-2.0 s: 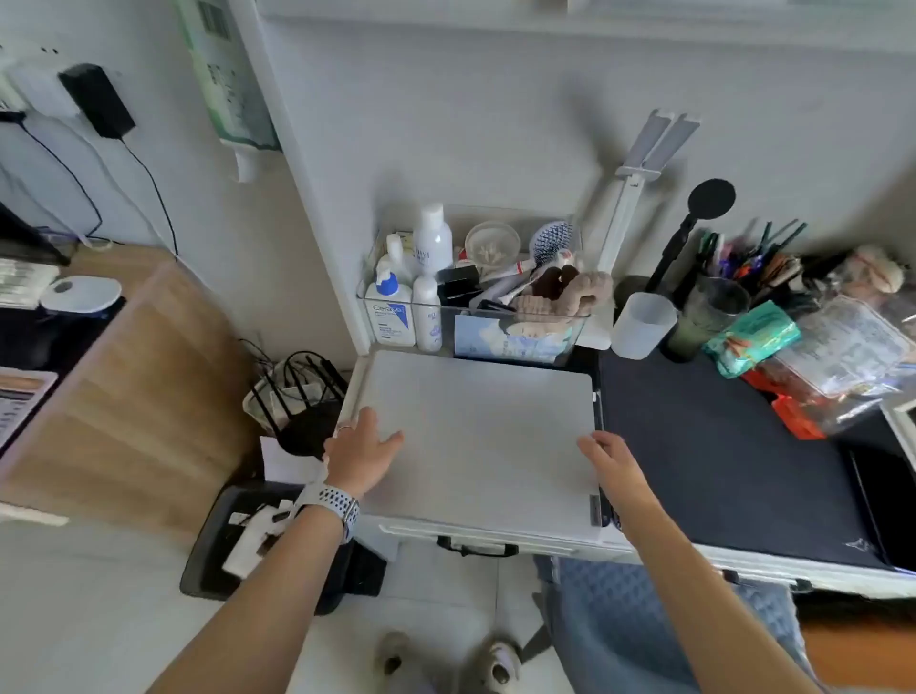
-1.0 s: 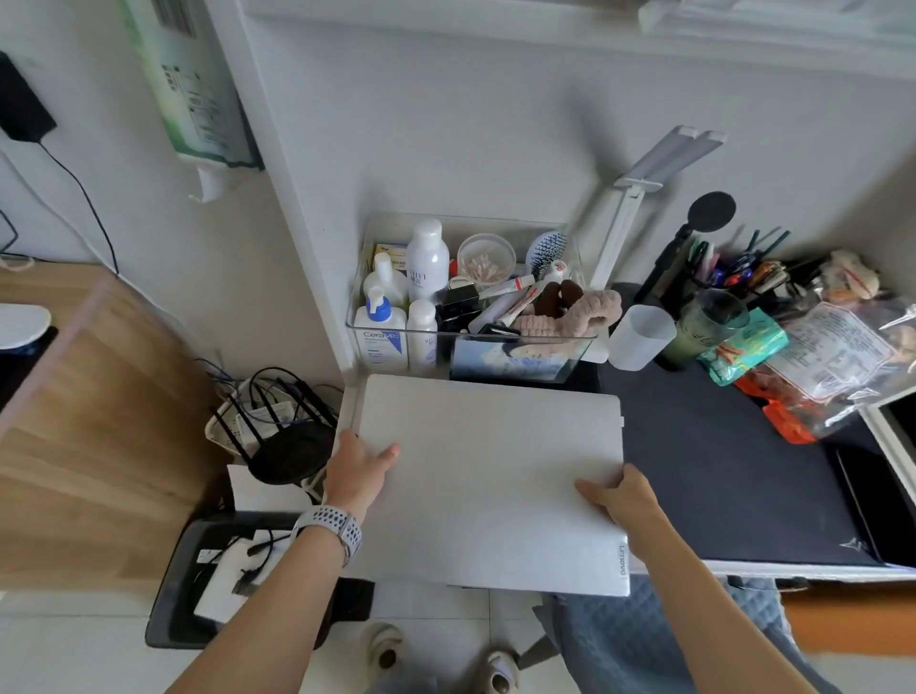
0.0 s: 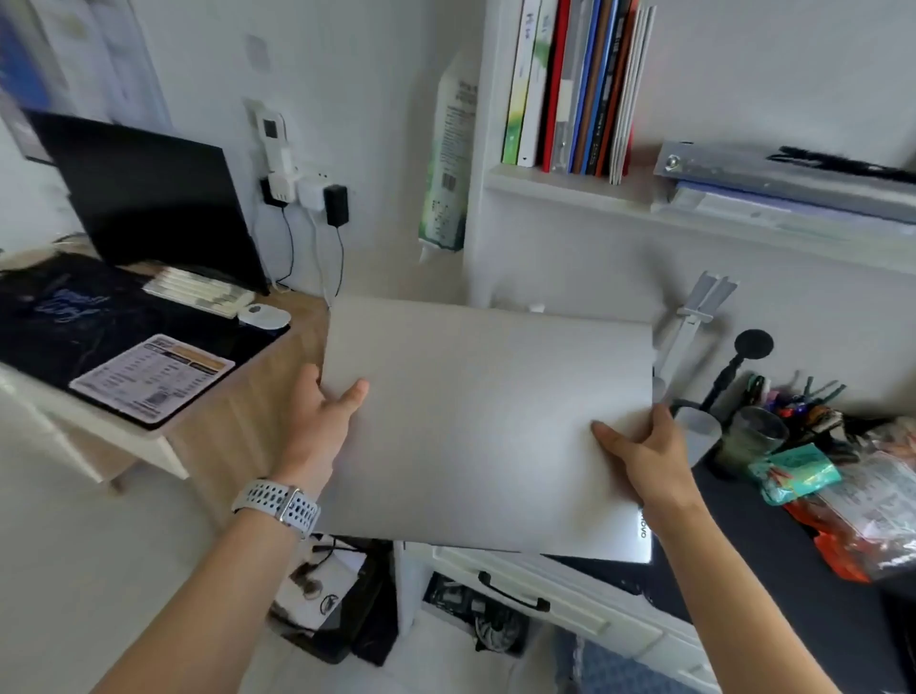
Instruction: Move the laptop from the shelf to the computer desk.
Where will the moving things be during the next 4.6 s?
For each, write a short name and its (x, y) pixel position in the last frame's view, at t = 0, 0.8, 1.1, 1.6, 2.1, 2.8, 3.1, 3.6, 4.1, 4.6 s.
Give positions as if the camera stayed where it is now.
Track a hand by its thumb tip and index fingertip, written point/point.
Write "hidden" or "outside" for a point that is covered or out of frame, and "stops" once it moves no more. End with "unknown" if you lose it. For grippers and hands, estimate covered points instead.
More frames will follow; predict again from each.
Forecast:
silver laptop: (487, 426) outside outside outside outside outside outside outside outside (4, 277)
left hand: (363, 379)/(347, 374) outside outside outside outside outside outside outside outside outside
right hand: (592, 423)/(616, 402) (80, 421)/(123, 390) outside/(27, 358) outside outside outside/(7, 176) (11, 200)/(43, 195) (30, 241)/(61, 233) (42, 265)/(69, 261) (48, 266)/(76, 263)

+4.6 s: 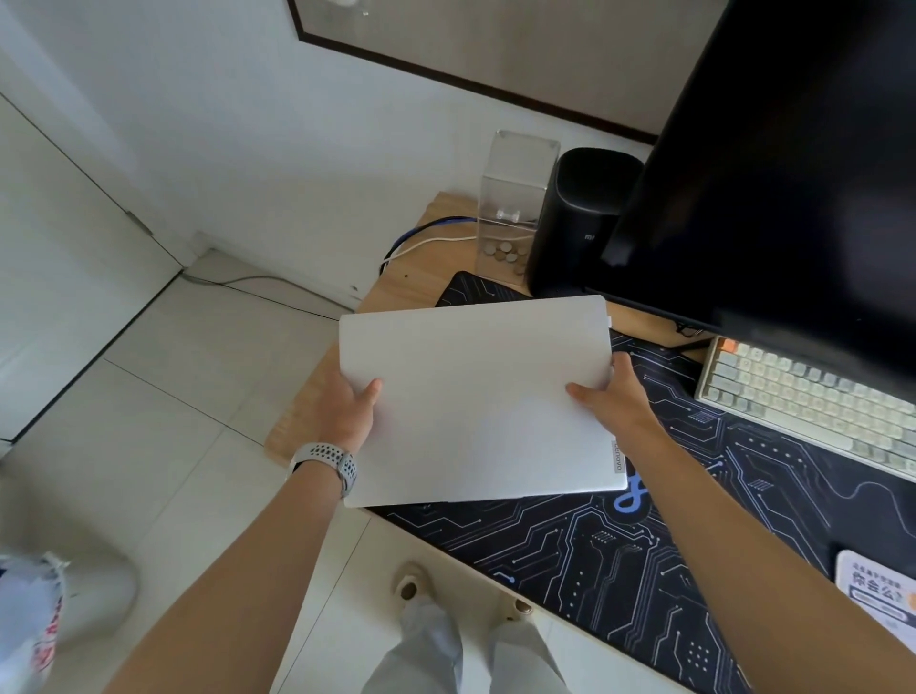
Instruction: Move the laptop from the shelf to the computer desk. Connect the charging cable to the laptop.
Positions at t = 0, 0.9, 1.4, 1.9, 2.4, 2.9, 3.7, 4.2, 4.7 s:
left hand: (375, 375)/(351, 360) (377, 374)/(352, 363) (386, 382)/(344, 356) (435, 416)/(405, 349) (367, 287)/(314, 237) (332, 304)/(282, 270) (172, 316)/(173, 304) (230, 263)/(235, 261) (280, 261)/(287, 259)
right hand: (567, 385)/(597, 363) (563, 384)/(592, 362) (560, 387)/(607, 341) (528, 417)/(559, 340) (543, 318)/(574, 241) (509, 303)/(523, 223) (325, 277)/(319, 253) (344, 245)/(341, 225) (365, 263)/(366, 267)

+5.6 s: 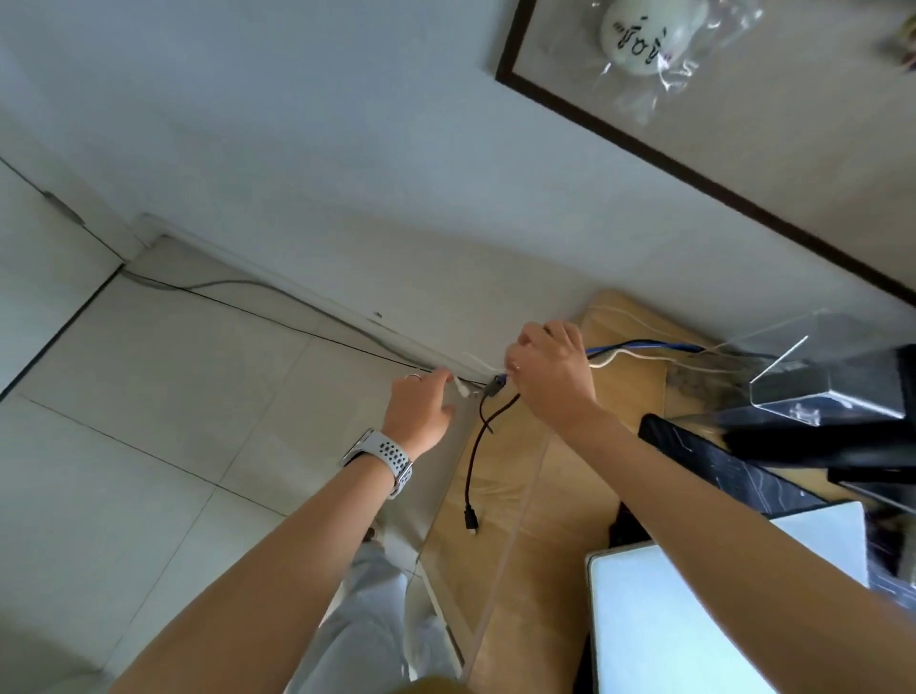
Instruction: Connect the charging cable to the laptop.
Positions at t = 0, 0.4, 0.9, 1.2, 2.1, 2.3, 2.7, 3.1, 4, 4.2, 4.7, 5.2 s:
white charging cable: (537, 375) (547, 348) (567, 400) (572, 424) (560, 399) (550, 396) (564, 414) (576, 445) (544, 441) (544, 442) (547, 443) (552, 443)
left hand: (454, 397)/(451, 373) (446, 375)/(465, 362) (542, 551)/(550, 528) (507, 576)/(532, 534) (554, 534)/(533, 556) (546, 525)/(537, 562) (559, 561)/(547, 600) (556, 587)/(558, 633) (555, 569)/(543, 604) (557, 568)/(550, 609) stops
right hand: (525, 375)/(518, 377) (589, 351)/(583, 347) (604, 414)/(612, 421) (622, 440)/(619, 438) (608, 451)/(587, 413) (603, 477)/(595, 465) (598, 562)/(589, 544) (594, 566)/(579, 527) (592, 566)/(587, 553) (594, 566)/(588, 556) (595, 567)/(586, 554) (594, 565)/(583, 545)

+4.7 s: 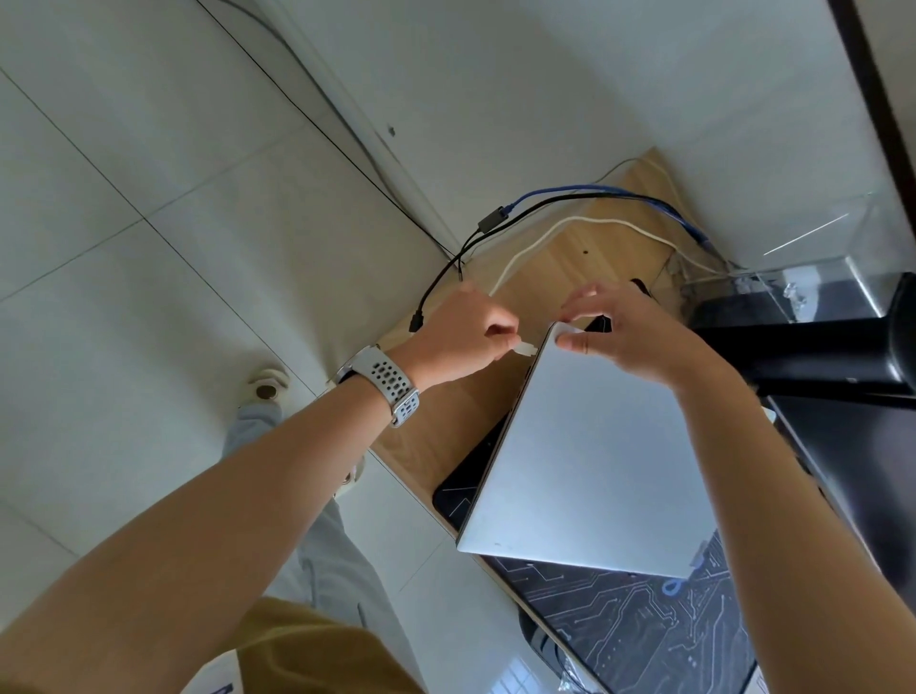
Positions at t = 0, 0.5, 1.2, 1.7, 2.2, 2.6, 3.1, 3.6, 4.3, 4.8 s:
black HDMI cable: (538, 206) (538, 206) (538, 206) (538, 206) (538, 206) (538, 206) (538, 206) (506, 205) (575, 80) (634, 3)
left hand: (514, 330)/(494, 355) (517, 327)/(496, 344) (543, 318)/(525, 326) outside outside outside (469, 75)/(462, 76) (439, 98)/(436, 102) (504, 130)/(499, 120) (536, 88)/(561, 89)
right hand: (554, 334)/(551, 320) (552, 335)/(547, 321) (554, 327)/(545, 292) (915, 118)/outside (748, 33)/outside (557, 74)/(567, 45) (509, 180)/(497, 175) (524, 210)/(515, 214) (590, 106)/(574, 107) (673, 71)/(678, 32)

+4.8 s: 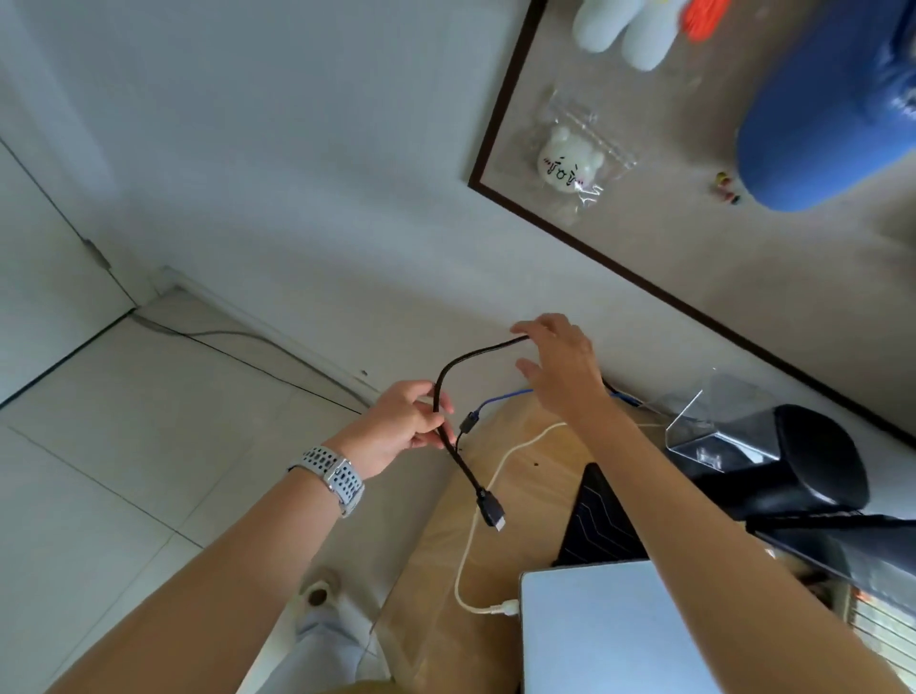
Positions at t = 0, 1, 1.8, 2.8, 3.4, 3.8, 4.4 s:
silver laptop: (637, 644) (637, 644) (637, 644) (642, 668) (640, 676) (639, 680) (637, 688)
black HDMI cable: (472, 353) (517, 449) (433, 523) (433, 520) (436, 516) (437, 507) (441, 502)
left hand: (433, 420)/(449, 416) (517, 544)/(487, 501) (478, 639)/(463, 644) (488, 642)/(477, 647) (488, 642)/(476, 642) (487, 636)/(477, 638) (494, 637)/(481, 633)
right hand: (523, 359)/(515, 334) (530, 558)/(515, 556) (488, 632)/(477, 627) (517, 588)/(509, 586) stops

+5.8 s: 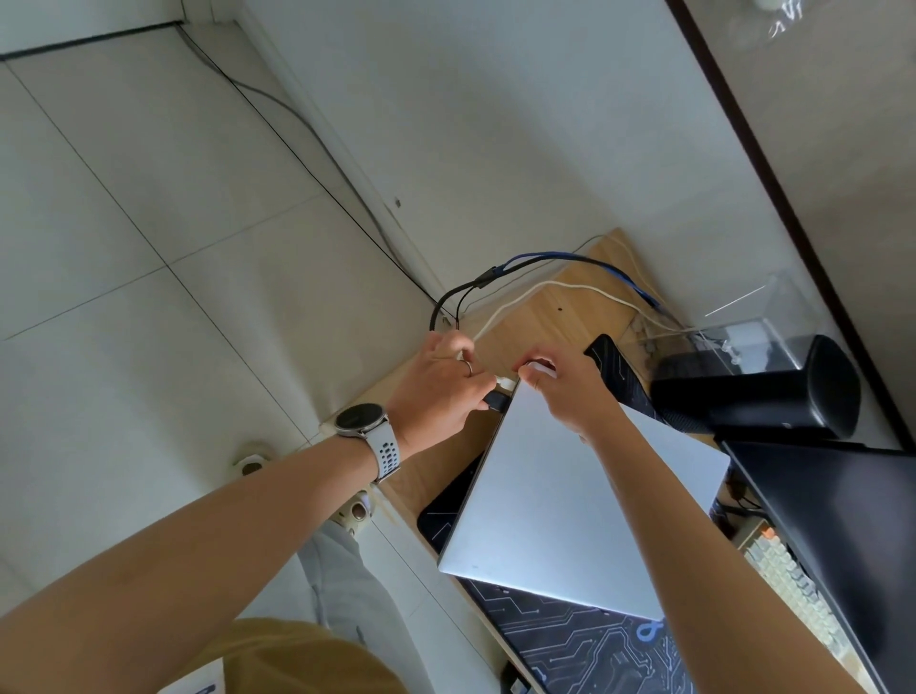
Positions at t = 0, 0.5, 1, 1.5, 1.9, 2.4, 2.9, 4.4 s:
silver laptop: (575, 501) (579, 499) (577, 500) (584, 482) stops
black HDMI cable: (475, 283) (473, 285) (473, 288) (452, 312) stops
blue cable with gray adapter: (508, 263) (508, 263) (508, 263) (508, 263) (508, 263) (508, 263) (494, 264) (539, 203)
left hand: (477, 415)/(472, 398) (471, 408)/(473, 398) (474, 414)/(468, 406) (512, 260)/(480, 256) (450, 211)/(441, 233) (448, 206)/(414, 191) (412, 234)/(389, 234) (498, 211)/(511, 194)
right hand: (522, 366)/(513, 366) (520, 367)/(512, 369) (521, 367)/(510, 370) (525, 333)/(525, 318) (571, 244)/(576, 218) (493, 215)/(499, 194) (482, 257)/(482, 252) (533, 201)/(525, 188)

